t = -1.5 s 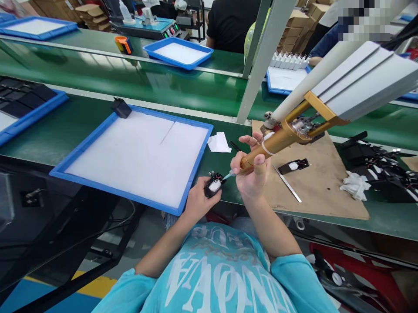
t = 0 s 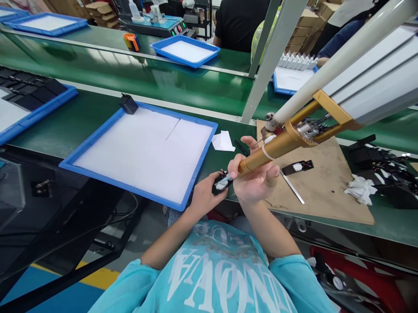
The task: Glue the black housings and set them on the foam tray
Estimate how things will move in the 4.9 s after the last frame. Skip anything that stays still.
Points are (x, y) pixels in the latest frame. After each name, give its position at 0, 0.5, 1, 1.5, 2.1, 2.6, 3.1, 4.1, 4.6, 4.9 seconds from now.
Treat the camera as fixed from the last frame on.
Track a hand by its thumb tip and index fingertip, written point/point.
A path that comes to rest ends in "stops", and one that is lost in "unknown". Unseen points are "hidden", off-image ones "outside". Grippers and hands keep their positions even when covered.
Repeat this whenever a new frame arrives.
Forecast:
gold pneumatic glue dispenser: (307, 130) (326, 136) (333, 139) (336, 140) (339, 143) (326, 139) (322, 109) (334, 81) stops
black charger housing: (220, 183) (220, 179) (220, 183) (221, 181) (218, 181) (192, 163) (210, 181) (214, 177) (220, 185) (218, 186)
black tweezers: (241, 147) (241, 147) (241, 147) (241, 147) (241, 147) (241, 147) (241, 147) (245, 151) (274, 192) (270, 193)
left hand: (224, 188)/(223, 175) (223, 179)/(228, 169) (228, 181)/(227, 176) (226, 183)/(221, 170) (219, 173)/(221, 166) (188, 158)/(202, 153) (210, 178)/(212, 166) (212, 175)/(218, 165) (220, 188)/(223, 167) (220, 190)/(221, 167)
right hand: (277, 165)/(259, 141) (298, 165)/(285, 148) (300, 167)/(290, 150) (301, 170)/(292, 153) (304, 174)/(298, 154) (298, 169)/(294, 150) (282, 134)/(288, 127) (250, 156)/(247, 157) (242, 203)/(252, 195) (242, 202)/(252, 195)

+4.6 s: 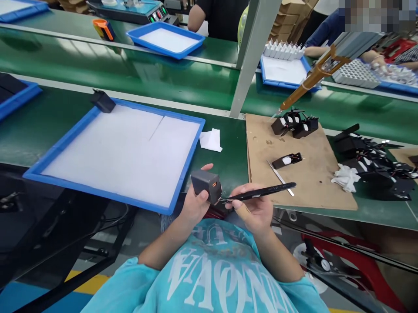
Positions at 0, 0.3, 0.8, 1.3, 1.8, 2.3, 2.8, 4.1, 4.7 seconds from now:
black charger housing: (206, 186) (204, 187) (206, 186) (209, 182) (196, 176) (192, 178) (194, 180) (181, 178) (193, 193)
black tweezers: (260, 192) (256, 193) (264, 207) (252, 168) (257, 155) stops
white wiping cloth: (210, 140) (210, 140) (210, 140) (210, 140) (209, 140) (203, 166) (209, 184) (206, 226) (219, 172)
left hand: (206, 190)/(210, 166) (205, 192)/(208, 166) (204, 188)/(211, 165) (214, 186)/(203, 165) (196, 174)/(202, 166) (191, 176)/(195, 167) (194, 182)/(198, 166) (175, 177)/(187, 166) (194, 196)/(196, 177)
right hand: (230, 204)/(239, 194) (229, 202)/(239, 195) (234, 204)/(244, 198) (244, 169)/(242, 166) (215, 148)/(210, 147) (203, 178)/(205, 176) (215, 190)/(214, 184) (216, 210)/(206, 207) (222, 164)/(217, 162)

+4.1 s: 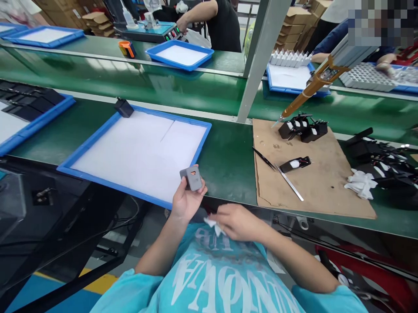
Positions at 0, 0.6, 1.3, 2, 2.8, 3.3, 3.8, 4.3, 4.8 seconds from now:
black charger housing: (191, 177) (202, 192) (122, 105) (129, 108) stops
black charger housing: (310, 134) (310, 134) (310, 134) (310, 134) (311, 135) (306, 135) (310, 141) (217, 164) (215, 182)
black charger housing: (321, 129) (321, 129) (321, 129) (321, 129) (320, 129) (315, 131) (332, 140) (223, 161) (245, 149)
white wiping cloth: (214, 225) (226, 173) (231, 162) (235, 166) stops
left hand: (186, 175)/(197, 167) (203, 195)/(204, 177) (135, 104)/(120, 101) (173, 149)/(178, 136) (197, 175)/(198, 159) (194, 179)/(211, 167) (204, 177)/(216, 166) (218, 173)/(213, 148) (217, 192)/(214, 161)
right hand: (223, 210)/(214, 207) (230, 166)/(224, 164) (228, 179)/(226, 170) (314, 140)/(329, 118) (310, 130)/(312, 123) (301, 139)/(317, 118) (302, 148)/(328, 115) (217, 173)/(214, 140) (238, 149)/(243, 126)

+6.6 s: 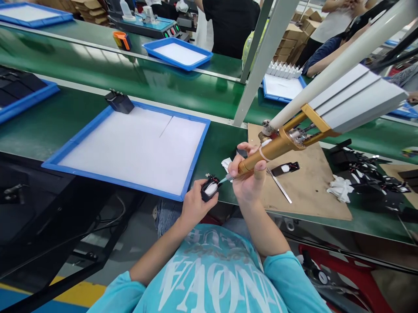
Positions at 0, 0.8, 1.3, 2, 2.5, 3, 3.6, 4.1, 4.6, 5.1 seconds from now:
gold pneumatic glue dispenser: (294, 136) (286, 137) (289, 133) (288, 141) (286, 141) (288, 143) (314, 145) (310, 145) (321, 150) (309, 150)
black charger housing: (210, 188) (211, 186) (211, 183) hidden hidden (200, 174) (181, 168) (127, 95) (132, 101) (132, 101)
black charger housing: (240, 155) (240, 155) (240, 155) (240, 155) (240, 155) (240, 155) (240, 155) (240, 155) (240, 155) (211, 166)
right hand: (261, 160)/(250, 154) (254, 165)/(238, 148) (272, 163)/(250, 145) (289, 168)/(272, 149) (291, 172)/(272, 147) (288, 171)/(271, 154) (297, 170)/(280, 155) (294, 168)/(277, 151) (304, 177)/(282, 160) (299, 175)/(286, 157)

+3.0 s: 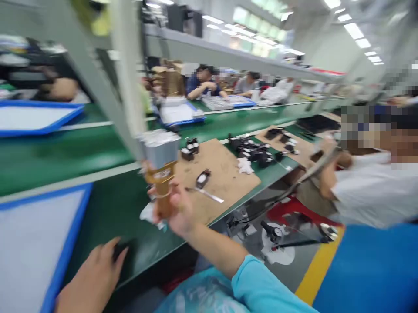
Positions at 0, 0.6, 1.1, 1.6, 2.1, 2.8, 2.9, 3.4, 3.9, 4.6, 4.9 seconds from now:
gold pneumatic glue dispenser: (161, 177) hidden (15, 207) (100, 173) (64, 185) hidden hidden hidden hidden hidden hidden
black charger housing: (120, 252) (54, 286) outside outside stops
black charger housing: (156, 195) (156, 195) (156, 195) (156, 195) (121, 236) (128, 241) (127, 243) (123, 251) (119, 250) (112, 255) (111, 256)
left hand: (127, 250)/(123, 243) (20, 289)/(50, 255) outside (135, 200)/(124, 175) (127, 247)/(138, 218) (139, 241)/(126, 233) (137, 242)/(125, 236) (134, 249)/(121, 242) (134, 246)/(118, 237) (101, 246)/(115, 230) (123, 245)/(121, 238)
right hand: (176, 198)/(166, 187) (182, 192)/(170, 185) (181, 191)/(167, 182) (192, 193)/(176, 186) (188, 193)/(179, 182) (121, 201)/(125, 186) (118, 201)/(123, 187) (120, 204)/(120, 190) (95, 223)/(97, 210) (138, 194)/(134, 184) (156, 189)/(149, 182)

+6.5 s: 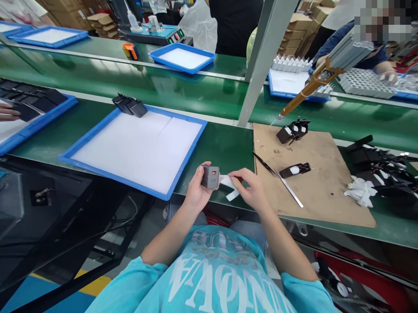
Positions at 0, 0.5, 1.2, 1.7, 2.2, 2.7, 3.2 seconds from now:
black charger housing: (210, 177) (207, 174) (206, 186) (206, 188) (208, 188) (206, 181) (181, 177)
white wiping cloth: (230, 185) (214, 204) (218, 207) (221, 210) (221, 209) (230, 195) (221, 195)
left hand: (203, 165)/(210, 164) (197, 163)/(205, 161) (197, 192)/(199, 172) (200, 194)/(198, 175) (199, 192)/(200, 175) (195, 172)/(202, 166) (177, 174)/(174, 163)
right hand: (232, 179)/(227, 178) (222, 202)/(215, 203) (221, 199)/(221, 189) (221, 199)/(222, 191) (223, 197)/(223, 193) (235, 183)/(233, 180) (237, 178)/(237, 176)

